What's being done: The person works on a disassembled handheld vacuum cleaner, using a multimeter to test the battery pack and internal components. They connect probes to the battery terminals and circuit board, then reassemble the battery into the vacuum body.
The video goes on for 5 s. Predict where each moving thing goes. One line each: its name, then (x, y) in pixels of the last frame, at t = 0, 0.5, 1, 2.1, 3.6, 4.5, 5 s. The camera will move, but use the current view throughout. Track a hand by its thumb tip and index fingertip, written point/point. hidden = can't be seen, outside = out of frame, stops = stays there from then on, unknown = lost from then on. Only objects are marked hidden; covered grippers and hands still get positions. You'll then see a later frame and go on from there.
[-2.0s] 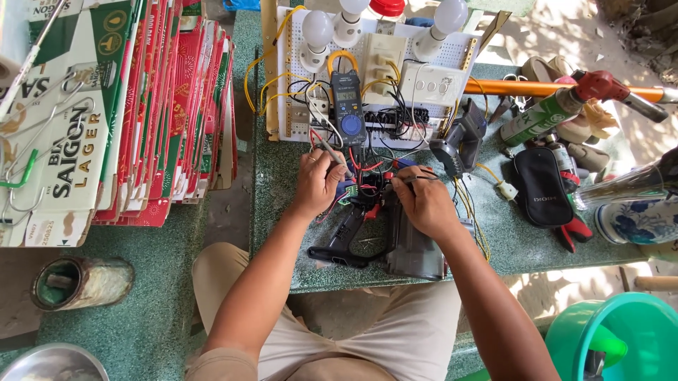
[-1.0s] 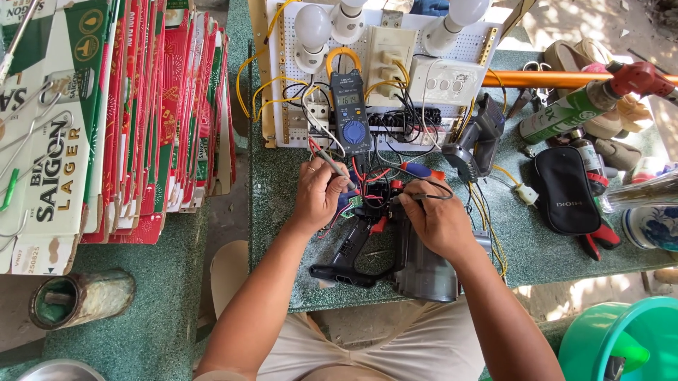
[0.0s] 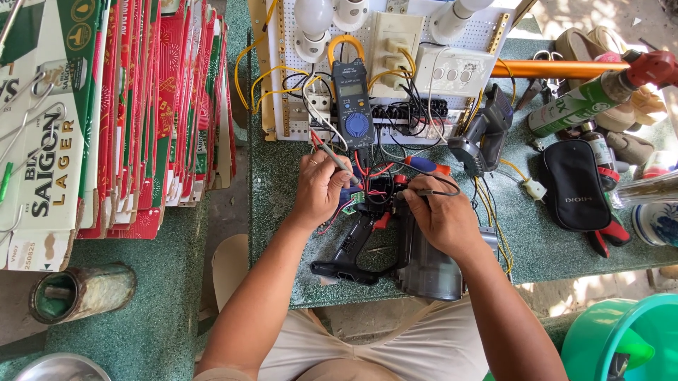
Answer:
gray test probe with black lead: (421, 194) (421, 192) (422, 192) (566, 154) (452, 160) (483, 170) (350, 213)
right hand: (407, 188)/(409, 189) (407, 188)/(410, 189) (407, 188)/(411, 189) (580, 149)/(557, 151) (451, 153)/(436, 158) (472, 164)/(451, 173) (351, 220)/(355, 202)

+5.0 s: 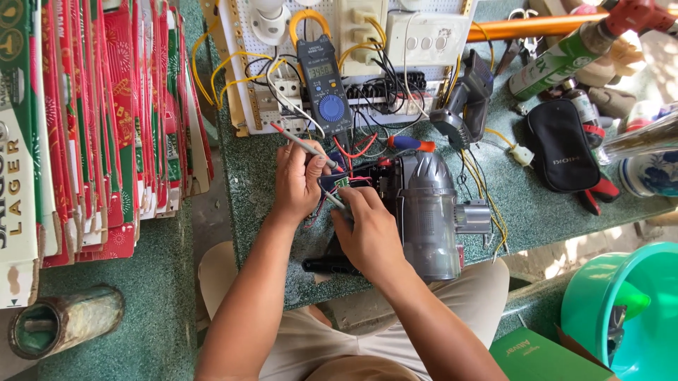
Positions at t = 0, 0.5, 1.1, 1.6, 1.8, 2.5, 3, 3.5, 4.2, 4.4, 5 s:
gray test probe with red lead: (308, 147) (311, 146) (312, 144) (313, 145) (309, 144) (253, 151) (262, 167) hidden hidden hidden (278, 176)
gray test probe with black lead: (337, 203) (339, 199) (339, 196) (350, 205) (403, 199) (529, 210) (512, 187) stops
gray handheld vacuum body: (421, 215) (421, 215) (421, 215) (421, 215) (421, 215) (421, 215) (421, 215) (431, 229) (442, 211) (458, 212) (458, 212)
blue battery pack: (332, 174) (332, 174) (332, 174) (332, 174) (332, 174) (332, 174) (332, 174) (327, 190) (335, 199) (338, 211) (341, 219)
small green circuit board with wires: (342, 182) (342, 182) (342, 182) (342, 182) (342, 182) (342, 182) (342, 182) (342, 182) (352, 197) (354, 209) (354, 223)
left hand: (322, 154)/(326, 157) (321, 154)/(325, 158) (321, 154)/(324, 157) (320, 155)/(323, 157) (317, 155)/(323, 158) (258, 154)/(275, 159) (288, 191)/(278, 188) (331, 217)/(319, 186) (336, 224)/(333, 191) (345, 232)/(330, 197) (353, 242)/(335, 200)
right hand: (338, 211)/(340, 191) (331, 201)/(334, 194) (332, 204)/(336, 196) (338, 213)/(346, 196) (402, 207)/(391, 204) (543, 198)/(532, 195) (470, 285)/(503, 256) (422, 284)/(485, 254) (465, 258)/(497, 210) (468, 248)/(490, 208) (381, 223)/(382, 214)

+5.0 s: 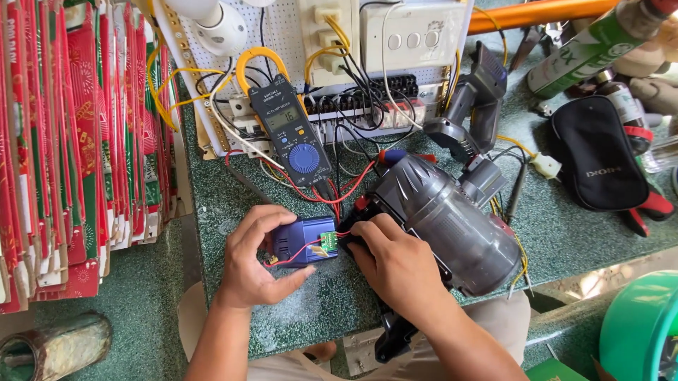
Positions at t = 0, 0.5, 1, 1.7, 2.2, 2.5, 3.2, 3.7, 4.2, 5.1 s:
blue battery pack: (303, 240) (302, 243) (303, 245) (303, 245) (304, 250) (303, 246) (283, 245) (278, 240) stops
small green circuit board with wires: (328, 241) (327, 243) (326, 246) (327, 246) (328, 252) (329, 244) (334, 254) (336, 252) (348, 231) (383, 232)
left hand: (313, 269)/(291, 219) (311, 269)/(292, 220) (312, 269)/(293, 221) (312, 270)/(294, 221) (312, 275)/(293, 228) (311, 271)/(288, 227) (311, 270)/(279, 220) (293, 282)/(267, 232) (357, 253)/(346, 218) (383, 242)/(374, 223)
right hand: (353, 244)/(354, 233) (362, 244)/(358, 240) (358, 240)/(350, 233) (354, 243)/(348, 240) (352, 246)/(351, 244) (356, 245)/(354, 243) (359, 245)/(355, 248) (356, 245)/(355, 246) (374, 233)/(370, 236) (392, 233)/(390, 226)

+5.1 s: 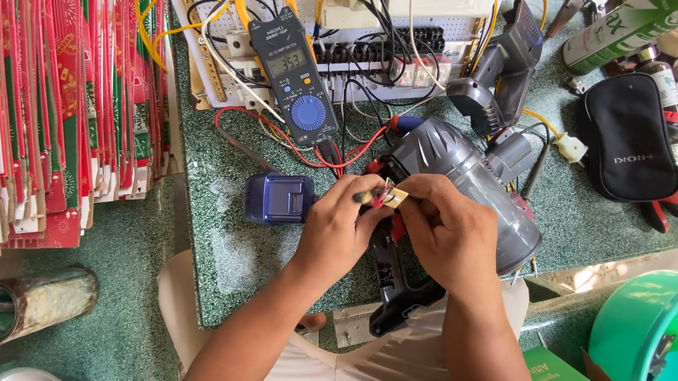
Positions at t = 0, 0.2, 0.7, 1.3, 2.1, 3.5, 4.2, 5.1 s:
gray test probe with black lead: (536, 171) (536, 171) (536, 171) (536, 171) (536, 171) (536, 171) (584, 170) (598, 188)
small green circuit board with wires: (391, 196) (392, 198) (370, 188) (338, 229) (335, 223) (326, 218) stops
left hand: (391, 206)/(383, 185) (381, 197)/(382, 192) (377, 210)/(372, 187) (370, 233)/(351, 214) (360, 232)/(348, 210) (274, 266)/(270, 258) (257, 267)/(261, 261) (314, 126)/(250, 57)
right hand: (401, 196)/(401, 188) (402, 196)/(400, 187) (430, 192)/(428, 185) (429, 194)/(426, 193) (423, 196)/(423, 193) (628, 177)/(635, 176) (570, 191)/(574, 169) (583, 200)/(585, 199)

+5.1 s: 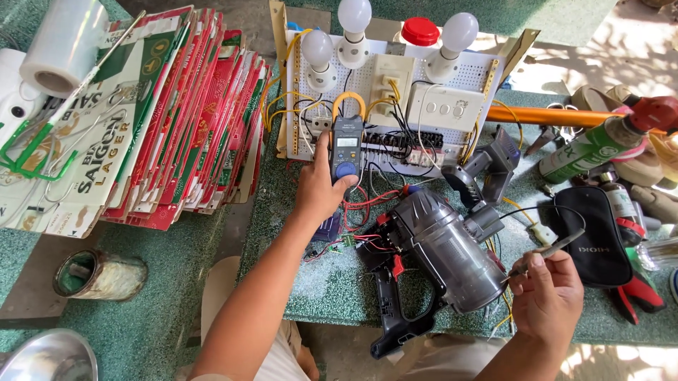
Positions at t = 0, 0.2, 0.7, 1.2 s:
gray test probe with black lead: (548, 252) (561, 256) (477, 267) (453, 260)
clamp multimeter with yellow jaws: (346, 146) (348, 150) (337, 168) (337, 168)
left hand: (354, 178)/(325, 132) (355, 182)/(328, 131) (329, 215)/(311, 178) (316, 226)/(309, 213)
right hand: (536, 258)/(539, 258) (546, 261)/(549, 264) (462, 266)/(457, 265) (440, 257)/(437, 252)

